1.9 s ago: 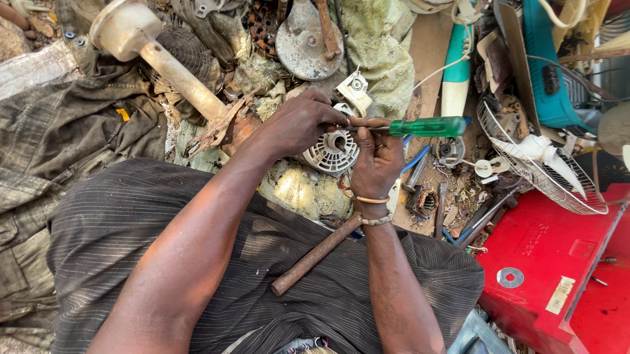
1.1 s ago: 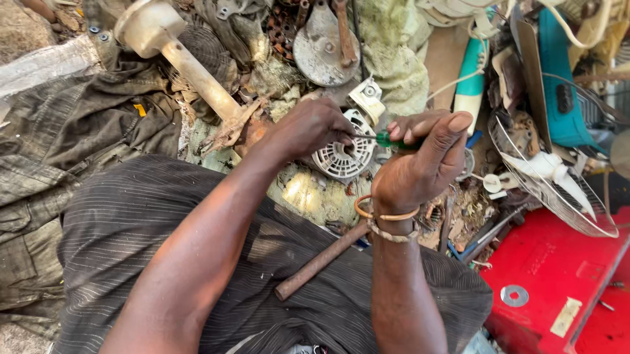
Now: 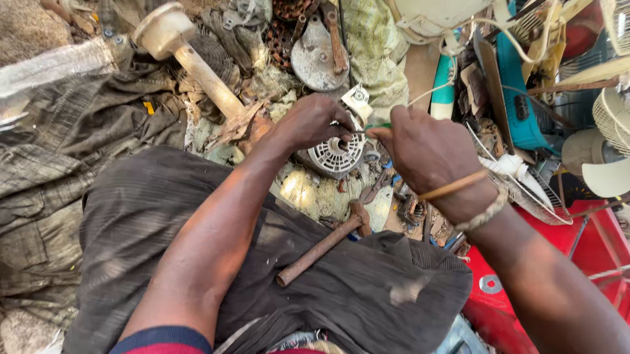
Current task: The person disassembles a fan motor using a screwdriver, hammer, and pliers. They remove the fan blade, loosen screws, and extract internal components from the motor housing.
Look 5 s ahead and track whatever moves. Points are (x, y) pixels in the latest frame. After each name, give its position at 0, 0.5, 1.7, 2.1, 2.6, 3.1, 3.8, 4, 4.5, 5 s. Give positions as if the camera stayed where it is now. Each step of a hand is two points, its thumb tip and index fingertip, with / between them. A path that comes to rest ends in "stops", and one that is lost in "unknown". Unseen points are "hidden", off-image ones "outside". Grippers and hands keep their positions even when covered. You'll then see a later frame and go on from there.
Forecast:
green-handled screwdriver: (376, 129) (371, 125) (379, 126) (383, 134) (385, 129) (410, 140) (405, 146) (400, 146) (407, 155) (401, 164)
white slotted fan motor housing: (337, 146) (339, 145) (336, 149) (335, 148) (336, 149) (341, 148) (340, 156) (342, 156) (339, 154) (344, 159)
left hand: (350, 138)/(352, 132) (350, 135)/(352, 130) (346, 137)/(347, 133) (322, 144)/(330, 130) (316, 141)/(330, 130) (343, 156)/(361, 138) (358, 146)/(360, 143) (331, 132)/(355, 121) (331, 137)/(329, 122) (341, 141)/(335, 132)
right hand: (377, 137)/(396, 128) (375, 134)/(380, 110) (359, 140)/(378, 105) (353, 131)/(365, 114) (357, 131)/(360, 124) (375, 140)/(384, 133) (440, 136)/(426, 134) (458, 137)/(428, 146) (417, 156)/(423, 165) (405, 167)/(409, 172)

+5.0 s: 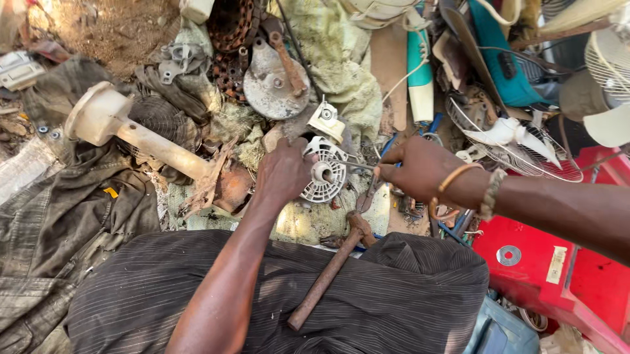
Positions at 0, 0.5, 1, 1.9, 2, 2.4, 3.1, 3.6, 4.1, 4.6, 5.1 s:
green-handled screwdriver: (376, 168) (371, 162) (368, 162) (373, 170) (367, 174) (374, 167) (359, 226) (357, 217) (359, 202) (367, 199) (364, 192)
white slotted fan motor housing: (322, 172) (321, 167) (319, 165) (318, 167) (316, 170) (317, 165) (314, 160) (314, 158) (317, 160) (320, 159) (320, 156)
left hand: (313, 156)/(306, 147) (317, 156)/(308, 141) (314, 155)/(302, 147) (311, 158)/(298, 144) (307, 162)/(304, 148) (309, 154)/(299, 138) (318, 192)/(281, 138) (312, 182)/(282, 138) (317, 183)/(287, 142) (325, 182)/(290, 142) (326, 181)/(289, 141)
right hand: (380, 172)/(387, 172) (376, 167)/(379, 174) (378, 166)/(377, 159) (384, 184)/(378, 172) (399, 198)/(375, 172) (378, 167)/(383, 179) (362, 241)/(364, 224) (363, 234)/(362, 218) (376, 217)/(366, 201) (375, 212)/(371, 193) (371, 190)/(362, 188)

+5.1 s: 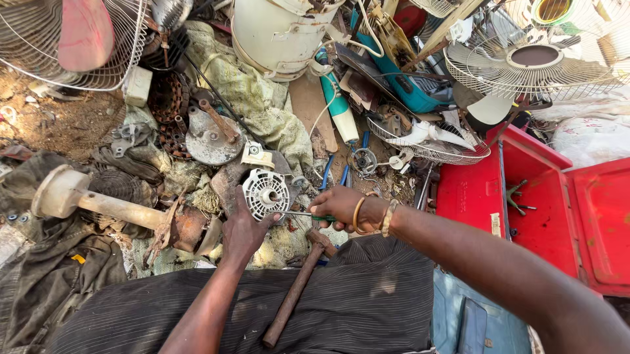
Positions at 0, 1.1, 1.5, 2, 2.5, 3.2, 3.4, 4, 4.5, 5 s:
green-handled screwdriver: (309, 214) (300, 204) (300, 205) (298, 211) (302, 209) (298, 202) (303, 195) (300, 202) stops
right hand: (314, 211)/(308, 212) (320, 213)/(317, 199) (314, 216)/(317, 201) (313, 219)/(312, 198) (312, 210)/(319, 205) (306, 208)/(300, 183) (311, 190)/(330, 181) (306, 206)/(313, 198) (317, 209)/(315, 200) (310, 213)/(317, 204)

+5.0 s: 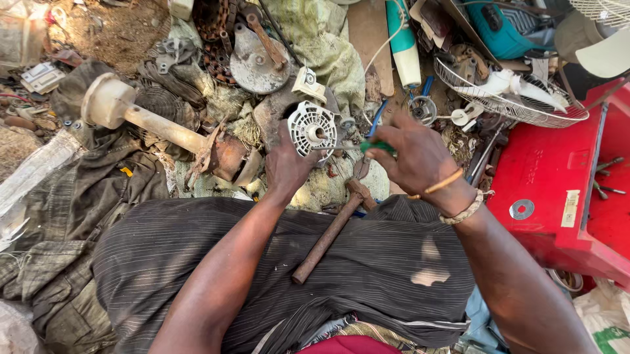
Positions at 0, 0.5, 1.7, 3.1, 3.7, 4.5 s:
green-handled screwdriver: (361, 147) (361, 133) (390, 159) (383, 130) (374, 128) (372, 132)
left hand: (322, 152)/(284, 119) (325, 157)/(282, 121) (306, 143)/(292, 109) (326, 152)/(326, 126) (322, 152)/(325, 116) (320, 151)/(297, 119)
right hand: (368, 156)/(377, 147) (339, 139)/(358, 115) (383, 149)/(383, 148) (394, 138)/(420, 128) (385, 137)/(402, 126) (377, 131)/(374, 140)

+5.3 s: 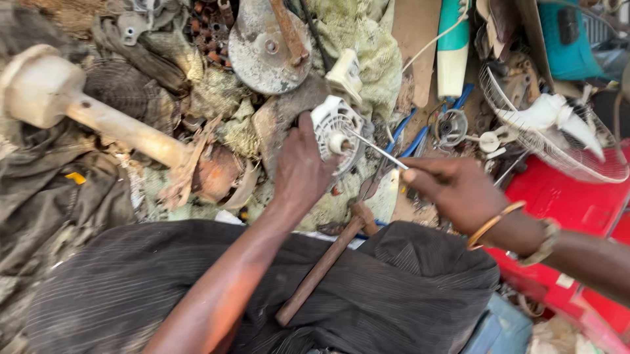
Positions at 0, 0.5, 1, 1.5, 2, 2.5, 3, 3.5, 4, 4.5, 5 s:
green-handled screwdriver: (400, 164) (406, 172) (385, 173) (422, 175) (402, 214) (329, 245) (314, 259) (308, 249) (392, 197) (428, 200) (428, 200)
white slotted fan motor housing: (335, 137) (328, 155) (326, 162) (340, 150) (334, 138) (322, 128) (322, 139) (341, 145) stops
rusty hammer: (326, 265) (326, 265) (326, 265) (326, 265) (326, 265) (326, 265) (322, 278) (318, 245) (376, 220) (361, 230) outside
left hand: (333, 157)/(306, 119) (325, 173)/(303, 128) (323, 180)/(305, 139) (332, 173)/(309, 127) (337, 182)/(323, 117) (341, 174)/(293, 118) (331, 179)/(320, 115) (307, 214)/(283, 204) (388, 204)/(377, 198) (256, 201)/(251, 180) (221, 178)/(224, 172)
right hand: (413, 177)/(406, 166) (415, 170)/(406, 183) (403, 194)/(387, 163) (428, 189)/(423, 173) (397, 229)/(403, 206) (325, 260)/(331, 238) (338, 225)/(342, 207) (313, 232)/(325, 217) (350, 201)/(331, 206) (353, 197)/(348, 204) (540, 280)/(530, 279)

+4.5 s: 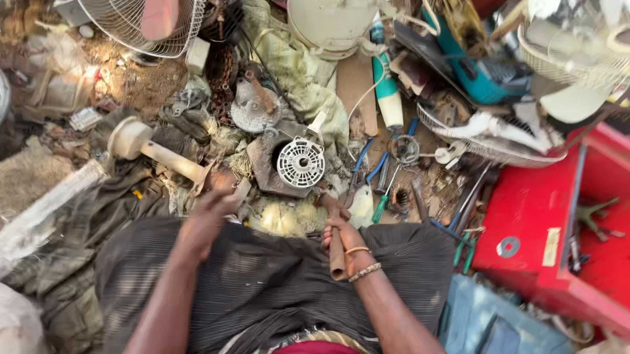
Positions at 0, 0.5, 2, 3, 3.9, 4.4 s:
white slotted fan motor housing: (300, 163) (300, 163) (288, 162) (297, 164) (300, 156) (277, 163)
rusty hammer: (336, 237) (464, 198) (308, 204) (406, 182) (348, 190) (342, 220)
left hand: (235, 202)/(234, 190) (210, 185)/(213, 182) (303, 191)/(265, 149) (308, 193)/(271, 151) (305, 188)/(267, 144) (293, 199)/(260, 148)
right hand: (329, 213)/(327, 220) (401, 199)/(399, 202) (296, 199)/(304, 195) (364, 197)/(363, 195) (337, 198)/(339, 196) (334, 227)/(336, 222)

